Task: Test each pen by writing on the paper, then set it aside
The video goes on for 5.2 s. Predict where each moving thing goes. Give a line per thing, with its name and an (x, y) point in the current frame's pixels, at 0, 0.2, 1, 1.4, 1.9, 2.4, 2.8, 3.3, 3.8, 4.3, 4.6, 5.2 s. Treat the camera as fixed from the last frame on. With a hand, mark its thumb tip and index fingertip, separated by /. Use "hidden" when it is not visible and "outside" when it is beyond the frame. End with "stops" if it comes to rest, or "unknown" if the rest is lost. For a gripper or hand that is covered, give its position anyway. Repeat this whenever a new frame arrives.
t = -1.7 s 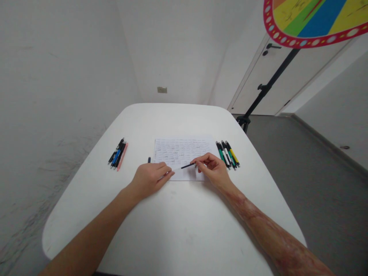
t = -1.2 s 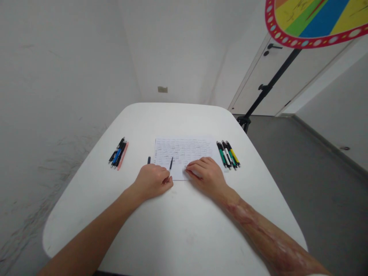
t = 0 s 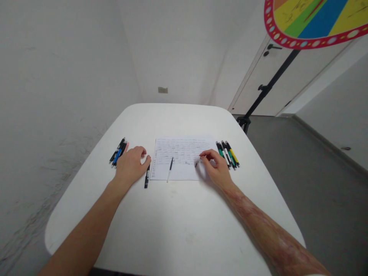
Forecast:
black pen: (148, 173) (148, 173) (148, 173) (148, 173) (148, 173) (148, 173) (148, 173) (149, 172) (159, 167) (162, 168) (163, 167) (169, 169)
black pen's ink refill: (170, 169) (170, 169) (171, 168) (172, 162) (176, 166) (176, 168) (181, 165) (192, 158) (198, 155) (198, 156) (197, 156) (184, 163)
left hand: (148, 155)/(146, 156) (148, 156)/(147, 156) (170, 169)/(167, 170) (169, 165)/(167, 166) (172, 167)/(171, 169) (173, 168)/(172, 170) (175, 168)/(174, 168) (151, 166)/(144, 169) (162, 165)/(161, 166) (166, 167)/(164, 168) (166, 167)/(165, 168) (171, 170)/(170, 170)
right hand: (203, 158)/(201, 157) (203, 157)/(201, 158) (188, 166)/(188, 169) (188, 162)/(188, 162) (189, 159)/(190, 159) (184, 164)/(184, 163) (182, 166)/(182, 164) (191, 157)/(192, 156) (199, 154)/(199, 154) (199, 154)/(199, 155) (197, 155)/(197, 155) (187, 164)/(185, 163)

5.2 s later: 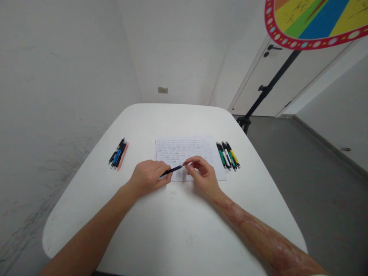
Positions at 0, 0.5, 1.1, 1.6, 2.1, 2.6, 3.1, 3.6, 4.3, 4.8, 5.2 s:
black pen: (168, 172) (168, 171) (167, 170) (167, 170) (168, 171) (170, 171) (171, 172) (174, 172) (176, 174) stops
black pen's tip cone: hidden hidden (194, 165) (196, 162) (187, 164) (186, 166) (184, 169) hidden hidden hidden hidden
left hand: (170, 171)/(169, 172) (170, 171)/(169, 171) (170, 171)/(168, 170) (170, 170)/(168, 170) (171, 171)/(169, 170) (171, 172)/(170, 171) (172, 172)/(172, 172) (175, 173)/(174, 172) (176, 176)/(177, 174) (177, 175)/(177, 173) (177, 174)/(177, 171)
right hand: (186, 166)/(184, 164) (189, 162)/(186, 163) (196, 168)/(193, 169) (198, 163)/(196, 163) (188, 166)/(186, 164) (187, 168)/(184, 167) (186, 170)/(182, 170) (186, 167)/(188, 176) (187, 168)/(194, 178) (186, 169)/(196, 179) (189, 167)/(198, 179)

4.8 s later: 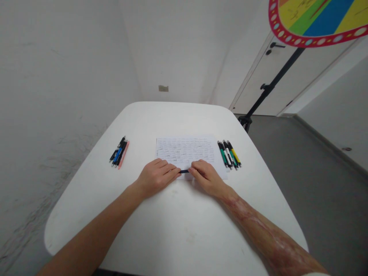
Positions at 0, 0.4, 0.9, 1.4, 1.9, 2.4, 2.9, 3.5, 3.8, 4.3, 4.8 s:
black pen: (179, 172) (180, 171) (180, 167) (226, 151) (221, 151) (224, 152) (224, 152) (212, 157) (215, 163) stops
black pen's tip cone: hidden hidden hidden (212, 164) (208, 160) (210, 161) (210, 161) (197, 154) (200, 161) stops
left hand: (179, 174)/(179, 172) (179, 173)/(179, 169) (177, 169)/(176, 165) stops
right hand: (188, 167)/(198, 177) (191, 166)/(200, 178) (186, 170)/(181, 166) (233, 139)/(226, 155) (233, 136)/(228, 152) (238, 136)/(229, 151) (236, 134)/(229, 152) (205, 150)/(201, 156) (202, 159)/(202, 160) (203, 161)/(206, 165) (204, 160)/(208, 164)

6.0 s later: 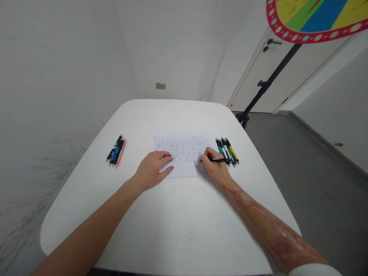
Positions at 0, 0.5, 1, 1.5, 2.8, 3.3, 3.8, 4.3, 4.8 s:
black pen: (215, 160) (215, 160) (216, 160) (210, 153) (216, 153) stops
black pen's tip cone: (201, 161) (201, 161) (202, 160) (195, 150) hidden hidden hidden hidden hidden
pink pen: (121, 154) (121, 154) (121, 154) (121, 154) (121, 154) (122, 148) (128, 149) (180, 165) (181, 163)
pink pen's tip cone: hidden hidden hidden hidden hidden hidden (132, 139) (191, 162) (193, 161)
left hand: (172, 167)/(175, 160) (172, 167)/(174, 160) (172, 167)/(175, 160) (171, 167)/(177, 160) (158, 157)/(158, 154) (126, 150)/(120, 152) (130, 148)/(126, 154) (175, 167)/(172, 167) (175, 166)/(174, 166)
right hand: (204, 157)/(209, 162) (204, 157)/(209, 162) (204, 156)/(209, 161) (200, 155)/(198, 151) (210, 155)/(209, 144) (210, 153)/(208, 147) (213, 151)/(209, 148) (192, 157)/(197, 167) (194, 158)/(198, 167)

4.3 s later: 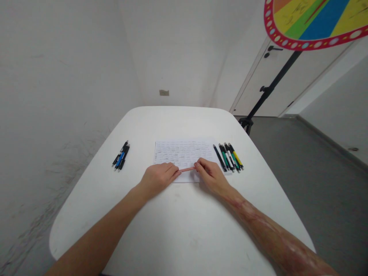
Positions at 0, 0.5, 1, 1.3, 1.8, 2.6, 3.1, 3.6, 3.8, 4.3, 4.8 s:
pink pen: (184, 170) (185, 169) (183, 170) (183, 170) (182, 168) (183, 167) (177, 163) (178, 164) (179, 166) stops
left hand: (179, 173)/(176, 173) (178, 172)/(178, 172) (177, 171)/(175, 173) (177, 171)/(176, 169) (176, 170)/(176, 170) (172, 167)/(173, 173) (170, 165)/(170, 169) (171, 165)/(170, 169) (173, 167)/(172, 171) stops
right hand: (195, 163)/(200, 172) (197, 164)/(202, 172) (198, 164)/(201, 173) (198, 164)/(200, 172) (198, 164)/(197, 169) (198, 165)/(196, 166) (201, 165)/(201, 167) (195, 170)/(195, 167) (198, 167)/(197, 166) (196, 169)/(194, 171) (202, 165)/(201, 168)

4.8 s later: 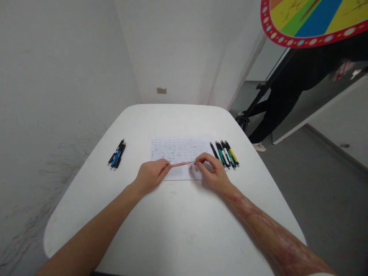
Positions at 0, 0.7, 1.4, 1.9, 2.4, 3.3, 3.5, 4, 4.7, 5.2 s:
pink pen: (176, 165) (176, 166) (179, 169) (167, 163) (162, 160) (164, 166) (166, 169) (169, 166) (169, 169) (169, 169)
pink pen's ink refill: hidden hidden (193, 168) (192, 161) (195, 160) (187, 165) (175, 159) (172, 164) stops
left hand: (169, 166)/(168, 168) (170, 166)/(169, 169) (173, 169)/(170, 172) (162, 163)/(161, 165) (161, 161)/(157, 165) (169, 168)/(168, 169) (166, 167)/(163, 171) (175, 175)/(168, 179) (158, 160)/(156, 160) (160, 160)/(159, 159)
right hand: (198, 162)/(196, 166) (197, 164)/(195, 167) (194, 169)/(193, 171) (201, 163)/(201, 166) (203, 162)/(203, 167) (195, 164)/(193, 167) (195, 162)/(192, 161) (183, 170)/(186, 174) (203, 158)/(204, 162) (195, 166)/(193, 163)

